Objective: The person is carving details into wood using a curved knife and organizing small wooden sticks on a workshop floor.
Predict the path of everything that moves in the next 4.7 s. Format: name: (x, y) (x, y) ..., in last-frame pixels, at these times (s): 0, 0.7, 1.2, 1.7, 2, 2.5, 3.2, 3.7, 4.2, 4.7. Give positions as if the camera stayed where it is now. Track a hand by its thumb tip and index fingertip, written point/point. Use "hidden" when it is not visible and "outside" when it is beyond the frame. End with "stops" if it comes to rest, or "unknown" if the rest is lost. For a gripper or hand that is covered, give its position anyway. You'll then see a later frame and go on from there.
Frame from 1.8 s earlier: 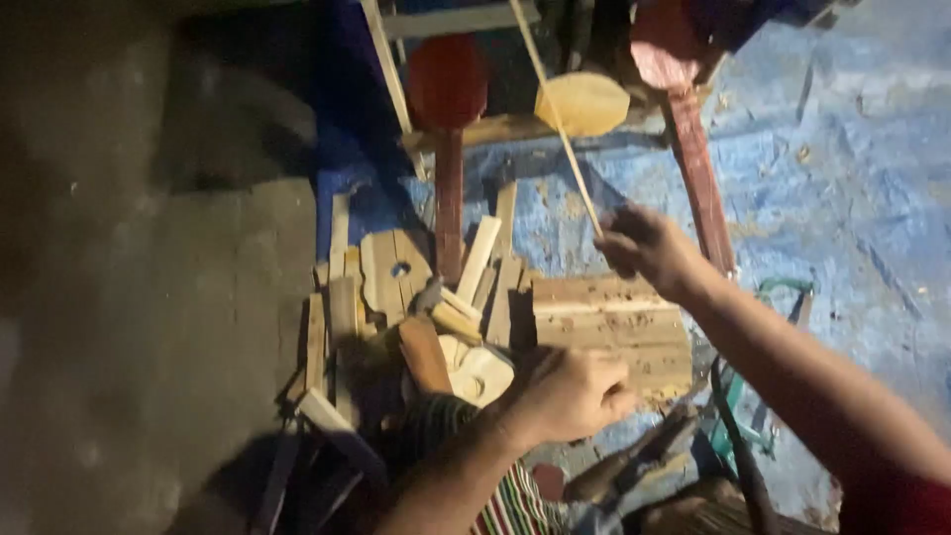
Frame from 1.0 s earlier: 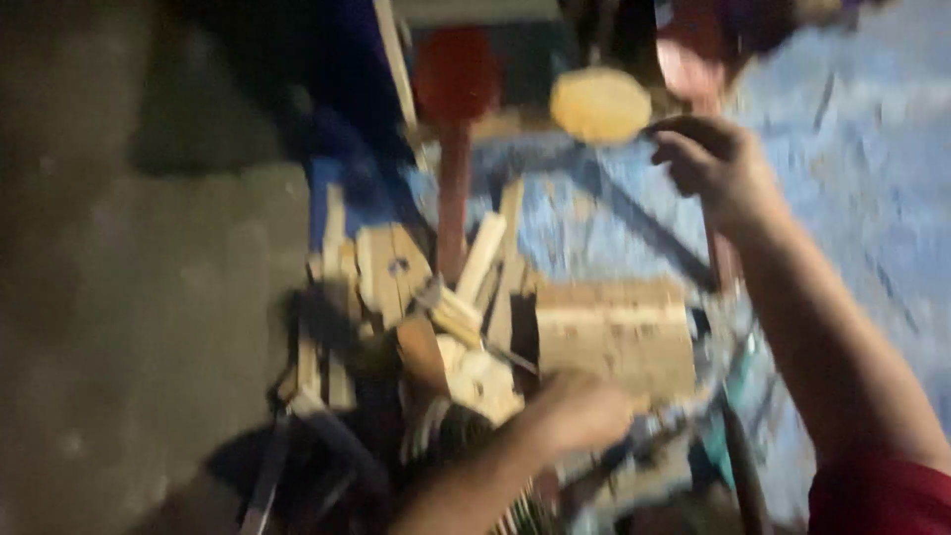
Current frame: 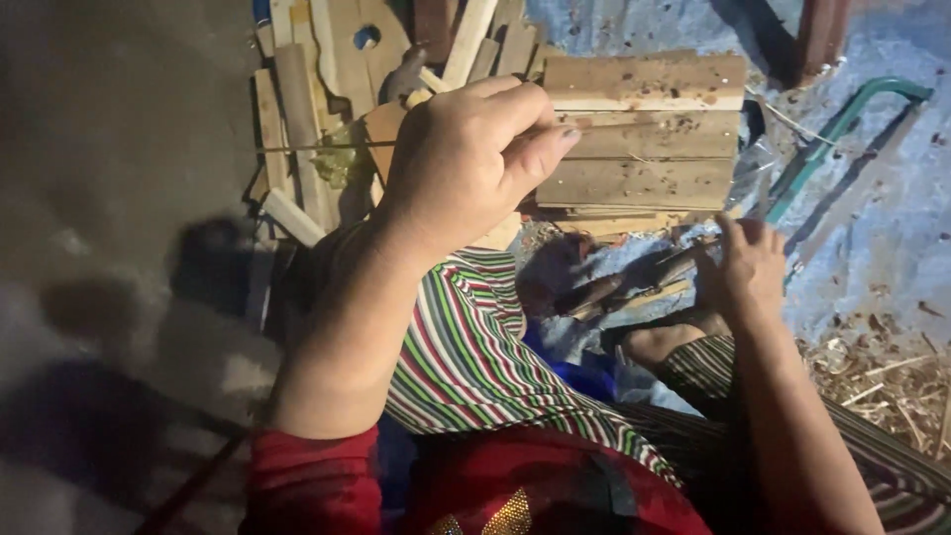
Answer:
curved knife with long dark handle: (767, 330) (767, 330) (767, 330) (767, 330) (754, 317) (742, 303) (743, 309) (753, 283) (753, 286) (753, 268)
thin bamboo sliver: (438, 137) (381, 189) (405, 186) (391, 172) (400, 148) (404, 137) (458, 121) (509, 106) hidden hidden
pale slotted wooden fretboard: (471, 34) (471, 34) (471, 34) (471, 34) (471, 34) (471, 34) outside (653, 108) (695, 125) (668, 134)
left hand: (568, 135)/(541, 139) (469, 172)/(449, 179) (489, 180)/(476, 179) (464, 163)/(454, 165) (391, 114)/(380, 110) (443, 84)/(432, 80) (458, 45)/(443, 37) (592, 129)/(593, 125) (576, 101)/(568, 95) (809, 160)/(818, 168)
right hand: (695, 255)/(716, 214) (495, 223)/(507, 217) (495, 227)/(503, 208) (533, 233)/(522, 218) (729, 282)/(721, 264) (756, 376)/(757, 333) (749, 369)/(757, 332) (737, 340)/(751, 294) (722, 323)/(767, 281) (749, 270)/(768, 226)

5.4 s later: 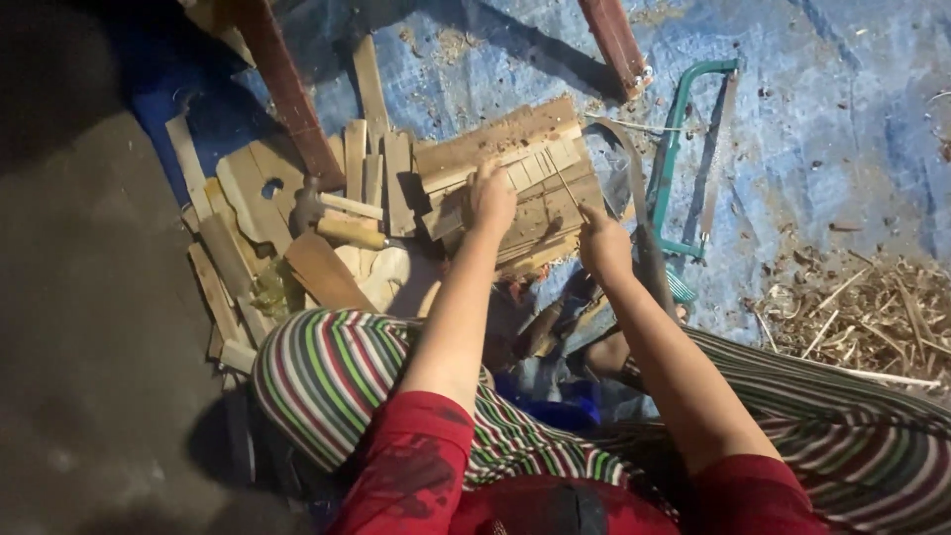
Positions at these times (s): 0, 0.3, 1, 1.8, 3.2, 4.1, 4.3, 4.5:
curved knife with long dark handle: (649, 256) (649, 256) (649, 256) (649, 256) (651, 268) (469, 245) (471, 246) (481, 253)
thin bamboo sliver: (580, 214) (577, 210) (575, 214) (575, 215) (500, 110) (455, 121) (466, 110) (449, 128)
left hand: (512, 190)/(505, 176) (540, 180)/(534, 156) (544, 179)/(543, 147) (545, 173)/(530, 148) (426, 156)/(427, 156) (411, 158)/(411, 163) (416, 161)/(417, 159) (415, 158)/(415, 153)
right hand: (584, 229)/(581, 207) (581, 230)/(576, 203) (583, 233)/(575, 203) (580, 235)/(572, 204) (614, 258)/(641, 254) (479, 269)/(476, 219) (482, 270)/(480, 219) (491, 280)/(491, 227)

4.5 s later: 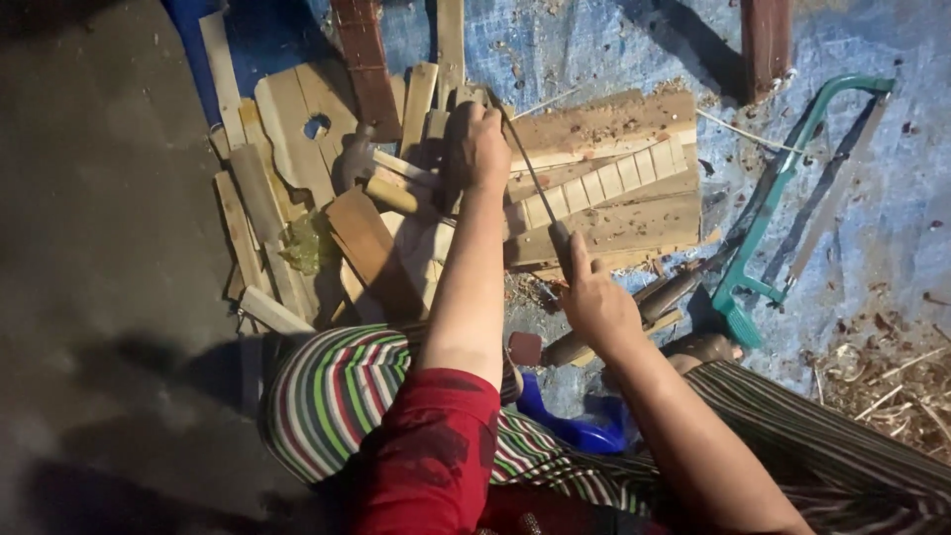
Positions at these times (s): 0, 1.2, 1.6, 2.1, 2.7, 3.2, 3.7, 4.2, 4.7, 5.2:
curved knife with long dark handle: (569, 265) (728, 385) (715, 387) (644, 350) (629, 361) (662, 372) (659, 366) (687, 377) stops
thin bamboo sliver: (542, 104) (869, 172) (860, 233) (570, 332) (678, 259) (665, 224) (691, 188) (727, 220) (713, 221) (701, 222)
left hand: (495, 131)/(496, 125) (631, 225)/(639, 217) (618, 275)/(630, 269) (597, 271)/(581, 295) (571, 248)/(583, 256) (579, 250)/(590, 249) (586, 272)/(590, 250) (584, 270)/(587, 249) (600, 265)/(602, 249) (589, 265)/(587, 259)
right hand: (569, 293)/(581, 234) (706, 388)/(784, 305) (674, 346)/(690, 250) (593, 324)/(597, 268) (606, 297)/(598, 285) (649, 300)/(650, 332) (636, 305)/(627, 321) (668, 308)/(650, 292) (671, 299)/(663, 305) (661, 300)/(646, 274)

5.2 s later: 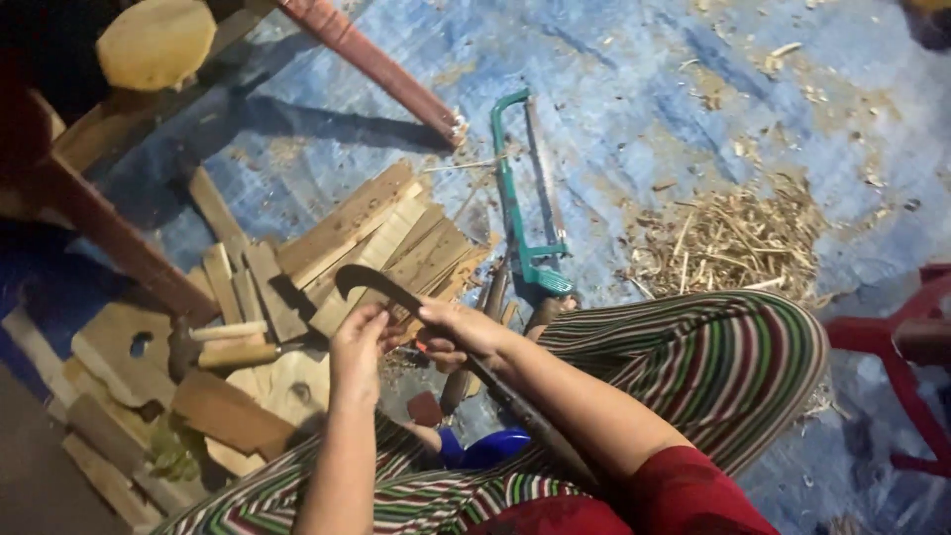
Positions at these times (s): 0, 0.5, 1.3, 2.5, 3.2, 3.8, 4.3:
thin bamboo sliver: (446, 240) (444, 245) (437, 258) (445, 250) (436, 249) (432, 251) hidden
left hand: (384, 315)/(382, 311) (373, 318)/(373, 312) (382, 314)/(390, 328) (380, 322)/(388, 328) (378, 325)/(389, 323) (373, 322)/(383, 326) (381, 330)/(389, 334)
right hand: (424, 310)/(408, 298) (425, 310)/(407, 296) (418, 316)/(408, 309) (412, 321)/(394, 298) (410, 321)/(392, 294) (409, 315)/(391, 290) (397, 327)/(383, 304)

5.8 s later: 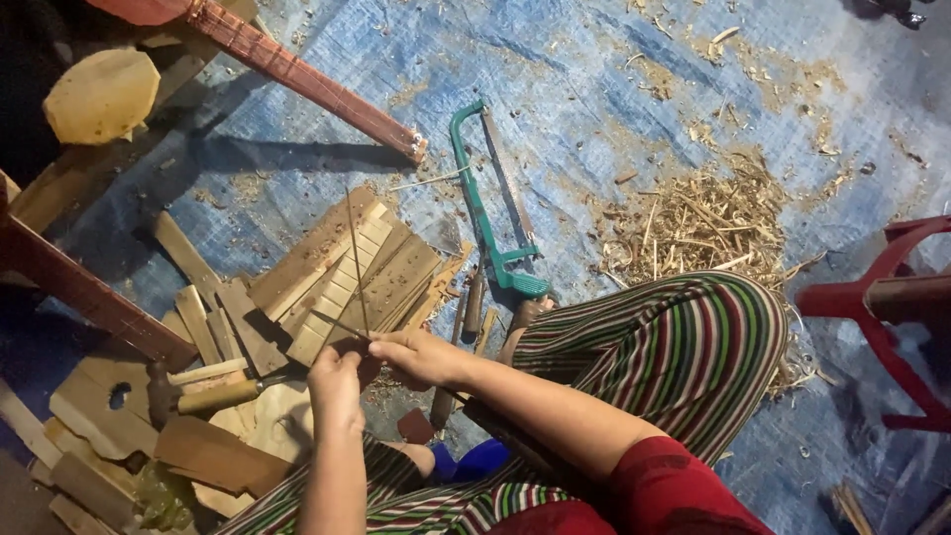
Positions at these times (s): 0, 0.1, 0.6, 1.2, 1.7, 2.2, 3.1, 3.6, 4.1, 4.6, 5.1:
curved knife with long dark handle: (443, 386) (442, 387) (449, 369) (448, 371) (443, 360) (423, 373) stops
thin bamboo sliver: (358, 267) (361, 276) (373, 285) (369, 274) (385, 274) (404, 274) (397, 264) (401, 281) (402, 283) (405, 273) (403, 272)
left hand: (352, 355)/(353, 344) (354, 353)/(354, 343) (352, 345)/(349, 337) (356, 342)/(357, 341) (369, 333)/(367, 322) (358, 323)/(370, 325) (371, 336)/(375, 329) (370, 339)/(372, 338) (371, 343)/(377, 341) (361, 342)/(368, 336) (361, 338)/(368, 339)
right hand: (375, 343)/(372, 364) (376, 341)/(370, 359) (394, 315)/(376, 316) (390, 320)/(379, 321) (386, 312)/(395, 325) (397, 313)/(398, 348) (397, 316)/(402, 343) (392, 315)/(400, 341) (392, 315)/(397, 341) (391, 313)/(391, 346) (388, 320)/(376, 331)

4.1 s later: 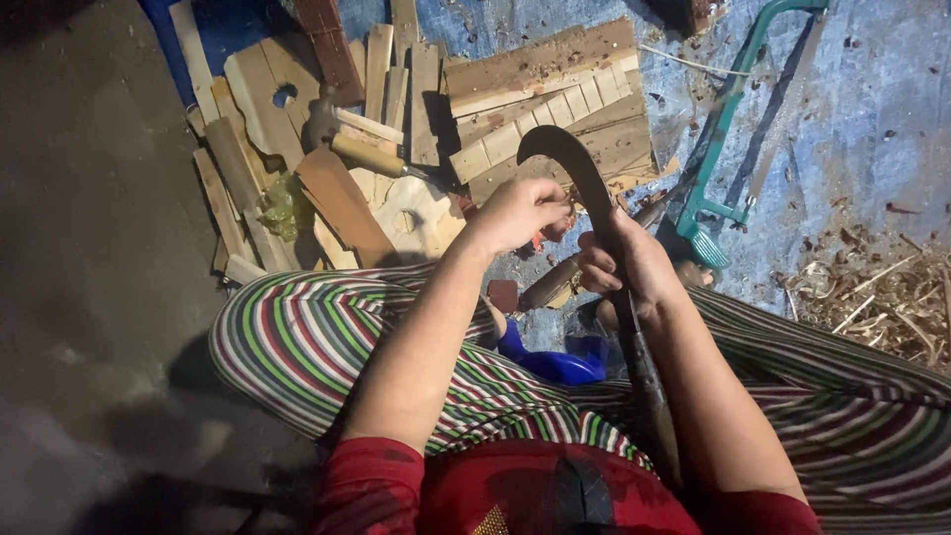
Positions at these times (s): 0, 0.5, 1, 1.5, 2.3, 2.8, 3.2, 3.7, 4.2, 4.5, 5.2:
curved knife with long dark handle: (618, 279) (616, 281) (617, 282) (622, 280) (616, 281) (647, 280) (648, 264) (614, 295) (607, 306) (607, 301) (602, 293)
thin bamboo sliver: (636, 171) (643, 162) (644, 161) (648, 151) (633, 158) (592, 148) (534, 120) (546, 91) (589, 95) (613, 90) (675, 130)
left hand: (563, 213)/(568, 214) (552, 205)/(558, 203) (555, 202)/(558, 207) (554, 196)/(565, 189) (561, 200)/(572, 196) (554, 192)/(555, 186) (498, 177)/(502, 181) (540, 157)/(547, 148) (569, 188)/(577, 179) (578, 194)/(589, 189) (579, 214)/(591, 202)
right hand: (625, 201)/(604, 230) (628, 199)/(598, 231) (618, 204)/(589, 206) (627, 197)/(608, 222) (623, 206)/(592, 214) (620, 197)/(626, 168) (605, 208)/(626, 176) (564, 223)/(615, 146) (544, 228)/(642, 140) (553, 231)/(662, 141) (590, 201)/(596, 195)

